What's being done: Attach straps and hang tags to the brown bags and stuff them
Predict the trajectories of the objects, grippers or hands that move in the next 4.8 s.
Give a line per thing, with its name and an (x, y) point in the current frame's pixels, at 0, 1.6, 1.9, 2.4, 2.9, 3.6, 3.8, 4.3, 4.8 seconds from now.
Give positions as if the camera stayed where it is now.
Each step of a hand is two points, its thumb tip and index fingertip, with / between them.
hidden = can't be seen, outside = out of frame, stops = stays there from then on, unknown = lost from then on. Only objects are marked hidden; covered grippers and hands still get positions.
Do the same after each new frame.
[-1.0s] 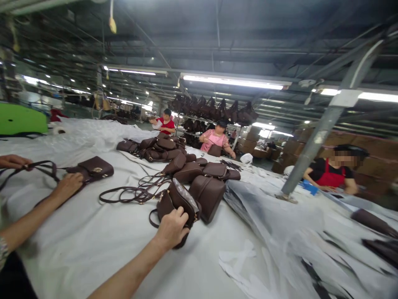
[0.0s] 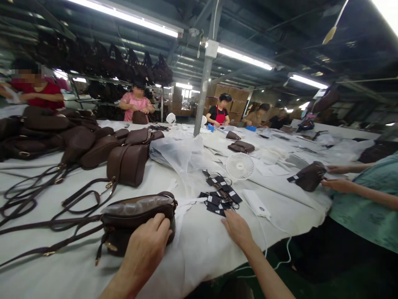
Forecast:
brown crossbody bag with gold emblem: (138, 223) (122, 240) (130, 232) (141, 225) (141, 230) (141, 231) (145, 230) (141, 235) (134, 238)
black hang tag: hidden (116, 278) (127, 208) hidden hidden hidden hidden hidden hidden
left hand: (167, 229)/(167, 229) (92, 256)/(103, 259) (100, 241)/(110, 225) (115, 232)/(115, 217) (114, 219)/(124, 218) (111, 216)/(121, 224) (118, 220)/(126, 216) (105, 230)/(110, 233) (92, 217)/(95, 224)
right hand: (227, 219)/(224, 216) (116, 262)/(129, 269) (91, 176)/(108, 176) (117, 201)/(128, 202) (112, 202)/(122, 203) (114, 205)/(123, 206) (115, 205)/(124, 206) (118, 206)/(111, 215) (105, 213)/(109, 220)

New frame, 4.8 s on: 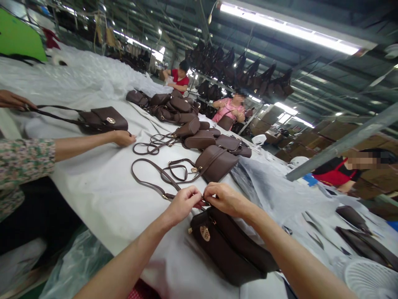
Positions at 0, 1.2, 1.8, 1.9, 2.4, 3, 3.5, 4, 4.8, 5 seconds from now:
brown crossbody bag with gold emblem: (230, 248) (233, 249) (237, 247) (239, 245) (243, 246) (245, 246) (239, 248) stops
black hang tag: hidden hidden hidden hidden hidden (237, 194) (226, 188) (209, 195) (161, 213) (182, 226)
left hand: (204, 195)/(201, 201) (210, 199)/(205, 200) (208, 203)/(202, 202) (207, 204)/(201, 203) (208, 199)/(201, 199) (213, 200)/(207, 193) (209, 191)/(204, 193) (204, 191)/(205, 185) (158, 211)/(157, 207) (178, 219)/(176, 224)
right hand: (207, 197)/(208, 205) (210, 198)/(209, 203) (216, 194)/(205, 196) (220, 199)/(208, 204) (220, 210)/(212, 212) (248, 195)/(249, 191) (222, 183)/(219, 190) (209, 192)/(207, 196) (227, 222)/(225, 206) (230, 230)/(225, 200)

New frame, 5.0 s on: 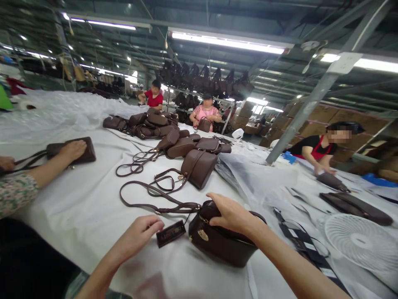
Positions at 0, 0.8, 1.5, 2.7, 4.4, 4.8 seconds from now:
brown crossbody bag with gold emblem: (224, 236) (222, 240) (211, 235) (198, 217) (199, 226) (208, 226)
black hang tag: (170, 233) (173, 240) (174, 223) (162, 213) (164, 214) (172, 217)
left hand: (165, 228)/(165, 234) (224, 169)/(226, 168) (198, 151)/(192, 153) (188, 142)/(190, 154) (220, 186)/(222, 180) (227, 186)/(227, 183)
right hand: (214, 224)/(207, 198) (246, 206)/(236, 195) (311, 178)/(309, 190) (258, 197)/(264, 208) (228, 169)/(229, 174) (223, 173)/(213, 159)

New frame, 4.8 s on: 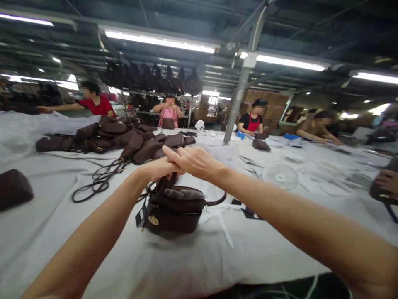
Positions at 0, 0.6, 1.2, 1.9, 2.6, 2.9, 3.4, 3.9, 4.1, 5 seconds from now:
brown crossbody bag with gold emblem: (175, 210) (172, 214) (173, 215) (169, 222) (170, 214) (175, 211) (173, 216) stops
black hang tag: (141, 216) (145, 230) (143, 231) (130, 239) hidden hidden hidden hidden hidden hidden
white paper strip: hidden hidden (233, 229) (198, 195) (180, 184) (181, 181) (176, 173) (180, 171) (183, 174) (184, 174)
left hand: (184, 173)/(184, 170) (166, 171)/(162, 174) (173, 169)/(169, 173) (172, 169)/(168, 172) (179, 181)/(176, 157) (179, 174)/(180, 161) (176, 168)/(178, 177) (179, 171)/(180, 182) (180, 172)/(182, 183) (181, 176)/(180, 185)

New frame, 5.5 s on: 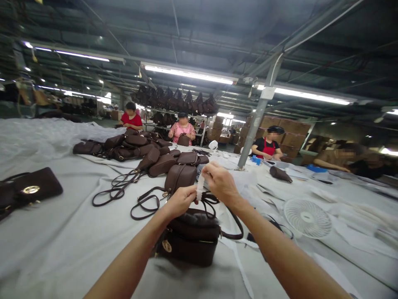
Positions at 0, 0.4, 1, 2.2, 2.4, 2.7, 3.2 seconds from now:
brown crossbody bag with gold emblem: (190, 238) (191, 236) (190, 234) (197, 226) (195, 229) (195, 229) (198, 225)
black hang tag: hidden (153, 246) (153, 239) (164, 222) (164, 223) (164, 223) (165, 219)
white paper strip: (200, 188) (200, 181) (201, 185) (202, 202) (202, 206) (201, 206) (202, 201)
left hand: (198, 194)/(197, 203) (203, 193)/(199, 199) (194, 202)/(190, 203) (196, 234)/(198, 240) (198, 241)/(196, 250) (197, 243)/(196, 252) (193, 228)/(196, 232)
right hand: (204, 176)/(202, 180) (198, 172)/(198, 173) (194, 202)/(198, 173) (201, 208)/(196, 191) (203, 212)/(195, 194) (203, 214)/(195, 196) (204, 208)/(196, 188)

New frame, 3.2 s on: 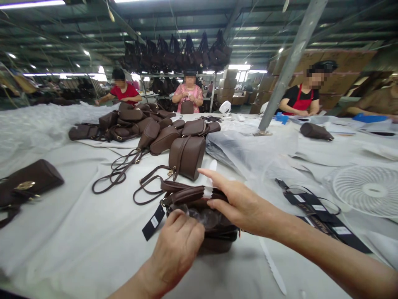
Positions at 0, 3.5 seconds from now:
brown crossbody bag with gold emblem: (204, 226) (210, 238)
left hand: (197, 229)/(203, 232) (215, 214)/(227, 215)
right hand: (212, 201)/(198, 171) (215, 202)/(216, 203)

